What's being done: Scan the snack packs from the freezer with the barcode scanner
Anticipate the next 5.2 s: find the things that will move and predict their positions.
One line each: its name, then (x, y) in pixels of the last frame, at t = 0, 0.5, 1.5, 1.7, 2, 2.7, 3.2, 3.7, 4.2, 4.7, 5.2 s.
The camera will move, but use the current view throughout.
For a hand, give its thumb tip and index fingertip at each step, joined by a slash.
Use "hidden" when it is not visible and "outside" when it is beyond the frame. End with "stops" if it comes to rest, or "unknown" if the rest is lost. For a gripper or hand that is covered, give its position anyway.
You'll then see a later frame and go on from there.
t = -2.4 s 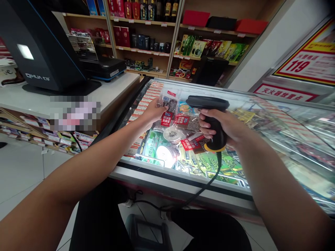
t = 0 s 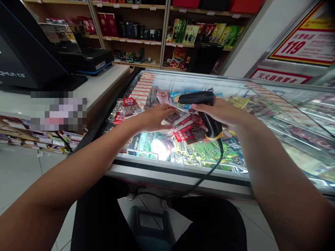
black and yellow barcode scanner: (204, 110) (207, 114) (205, 113) (207, 114) (206, 118) (210, 113) (209, 122) (208, 121) (210, 109) (213, 115) (209, 106)
red and clear snack pack: (177, 114) (168, 114) (142, 96) stops
red and clear snack pack: hidden (180, 122) (176, 122) (167, 118) (163, 115) (151, 107) hidden hidden hidden hidden hidden
red and clear snack pack: hidden hidden hidden (188, 119) (188, 119) (188, 119) (170, 120) (170, 120) (158, 107) (148, 108) (148, 108)
left hand: (173, 126)/(176, 111) (168, 124)/(163, 109) (181, 134)/(173, 111) (172, 128)/(164, 107) (169, 125)/(161, 106) (154, 119)/(152, 102) (168, 127)/(172, 113) (164, 127)/(170, 113) (157, 102)/(162, 106) (179, 130)/(173, 117) (182, 126)/(181, 120)
right hand: (189, 111)/(193, 109) (190, 113)/(198, 115) (192, 113)/(195, 111) (192, 115)/(195, 112) (189, 115)/(197, 120) (193, 113)/(200, 115) (194, 126)/(192, 124) (196, 127)/(193, 126) (196, 113)/(201, 113) (196, 114)/(204, 116) (195, 103)/(198, 106)

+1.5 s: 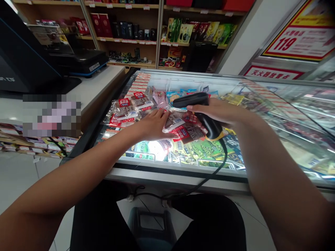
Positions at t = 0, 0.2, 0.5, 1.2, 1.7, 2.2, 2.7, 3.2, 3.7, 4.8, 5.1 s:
black and yellow barcode scanner: (200, 112) (202, 113) (201, 117) (205, 111) (204, 121) (203, 120) (205, 108) (208, 114) (204, 104) (199, 119) (198, 122)
red and clear snack pack: (172, 121) (163, 118) (159, 115) (147, 108) hidden hidden hidden hidden hidden hidden hidden
red and clear snack pack: hidden (184, 119) (184, 119) (184, 119) (166, 119) (165, 119) (153, 107) (143, 109) (143, 109) hidden hidden
red and clear snack pack: hidden hidden hidden hidden hidden hidden (184, 122) (184, 122) (182, 126) (133, 105) (128, 107)
left hand: (177, 133)/(169, 111) (168, 128)/(160, 107) (165, 125)/(157, 106) (150, 119)/(148, 103) (164, 127)/(168, 112) (161, 127)/(166, 113) (152, 102)/(157, 106) (175, 129)/(169, 116) (178, 125)/(177, 120) (136, 96)/(137, 92) (161, 120)/(162, 117)
right hand: (187, 112)/(191, 110) (187, 114)/(191, 111) (184, 115)/(193, 119) (188, 112)/(196, 113) (189, 125)/(187, 123) (191, 126)/(189, 125) (191, 112)/(197, 112) (191, 113)/(199, 115) (189, 102)/(193, 105) unknown

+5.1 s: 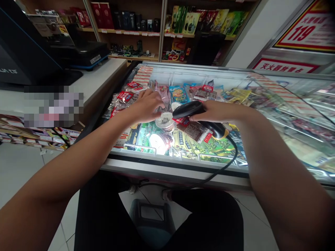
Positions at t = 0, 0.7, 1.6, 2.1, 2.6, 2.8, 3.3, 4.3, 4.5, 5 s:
black and yellow barcode scanner: (200, 116) (204, 102) (202, 111) (211, 103) (217, 96) (205, 101) (200, 104) (202, 98) (201, 101) (204, 97)
red and clear snack pack: (192, 130) (182, 140) (148, 113) (134, 98) (131, 99) (131, 99) (131, 99) hidden hidden hidden
red and clear snack pack: hidden hidden hidden (202, 96) (202, 96) (184, 104) (180, 108) (144, 84) (139, 91) (138, 90)
left hand: (162, 114)/(164, 111) (176, 137)/(174, 126) (147, 99)/(149, 99) (133, 84)/(134, 87) (173, 118)/(176, 112) (175, 113)/(175, 107) (173, 111)/(173, 104) (135, 87)/(136, 86) (136, 93)/(132, 88) (174, 114)/(173, 110)
right hand: (190, 121)/(190, 115) (191, 105)/(192, 103) (193, 120)/(191, 110) unknown

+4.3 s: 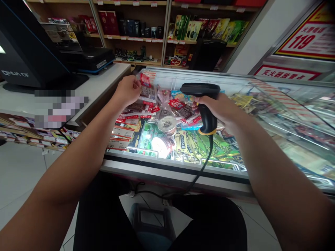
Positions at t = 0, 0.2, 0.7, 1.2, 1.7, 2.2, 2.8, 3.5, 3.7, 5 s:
black and yellow barcode scanner: (204, 103) (203, 106) (206, 103) (203, 104) (202, 106) (202, 109) (208, 99) (211, 105) (212, 104) (228, 106)
red and clear snack pack: (148, 89) (143, 95) (142, 95) hidden hidden hidden hidden hidden hidden hidden
red and clear snack pack: (182, 109) (182, 109) (183, 107) (158, 90) (148, 88) (141, 96) (141, 96) hidden hidden hidden
red and clear snack pack: hidden hidden hidden (182, 107) (182, 107) (180, 108) (179, 101) (159, 83) (158, 82) (140, 94)
left hand: (139, 92)/(140, 90) (139, 97)/(136, 92) (176, 118)/(176, 114) (151, 91)/(154, 88) (143, 88)/(141, 86) (170, 113)/(170, 109) (180, 107)/(175, 107) (158, 99)/(157, 98) (158, 98)/(157, 97) (174, 120)/(175, 115)
right hand: (192, 100)/(195, 105) (193, 102)/(198, 108) (195, 98)/(196, 100) (191, 102)/(192, 105) (190, 102)/(193, 106) (189, 106)/(193, 106) (199, 101)/(195, 95) (199, 104)/(201, 105) (201, 103)/(201, 106) (215, 105)/(216, 110)

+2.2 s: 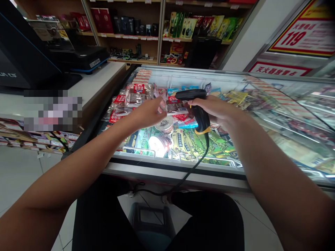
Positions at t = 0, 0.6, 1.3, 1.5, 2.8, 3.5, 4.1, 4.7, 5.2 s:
black and yellow barcode scanner: (197, 107) (203, 97) (206, 102) (207, 101) (224, 103) (212, 108) (224, 112) (216, 95) (189, 108)
red and clear snack pack: (176, 107) (175, 99) (153, 81) (153, 81) (135, 93) (135, 93) (135, 93) (135, 93) hidden
red and clear snack pack: hidden (185, 113) (185, 113) (185, 113) (185, 113) (189, 116) (180, 114) (180, 111) (151, 103)
left hand: (166, 112)/(166, 108) (176, 106)/(170, 105) (154, 98)/(152, 97) (153, 97)/(153, 96) (170, 118)/(172, 114) (179, 132)/(185, 115) (181, 134)/(184, 117) (182, 134)/(184, 116) (159, 97)/(150, 83)
right hand: (185, 105)/(189, 104) (195, 99)/(191, 93) (194, 101)/(196, 103) (196, 100)/(197, 103) (211, 102)/(212, 108) (199, 106)/(197, 105) (207, 107)/(212, 115) (207, 93)/(207, 95) (180, 103)/(182, 106)

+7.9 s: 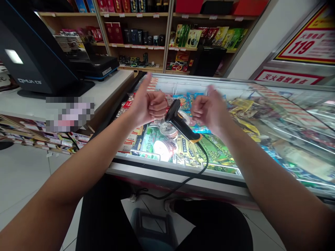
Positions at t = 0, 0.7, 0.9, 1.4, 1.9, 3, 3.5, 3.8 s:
black and yellow barcode scanner: (180, 122) (175, 107) (164, 102) (170, 109) (172, 106) (166, 102) (163, 98) (164, 98)
red and clear snack pack: hidden hidden (178, 117) (180, 123) (194, 101) (214, 107) (220, 115) (220, 115)
left hand: (157, 73)/(153, 105) (181, 98)/(178, 111) (170, 87)/(176, 103) (178, 91)/(177, 110) (177, 88)/(185, 112) (170, 85)/(173, 106) (165, 81)/(172, 100) (165, 80)/(170, 101)
right hand: (197, 92)/(189, 110) (178, 104)/(171, 111) (177, 110)/(179, 108) (178, 124)/(180, 123) (196, 101)/(202, 103) (222, 102)/(221, 99) (174, 111)/(171, 99) (183, 103)/(178, 103)

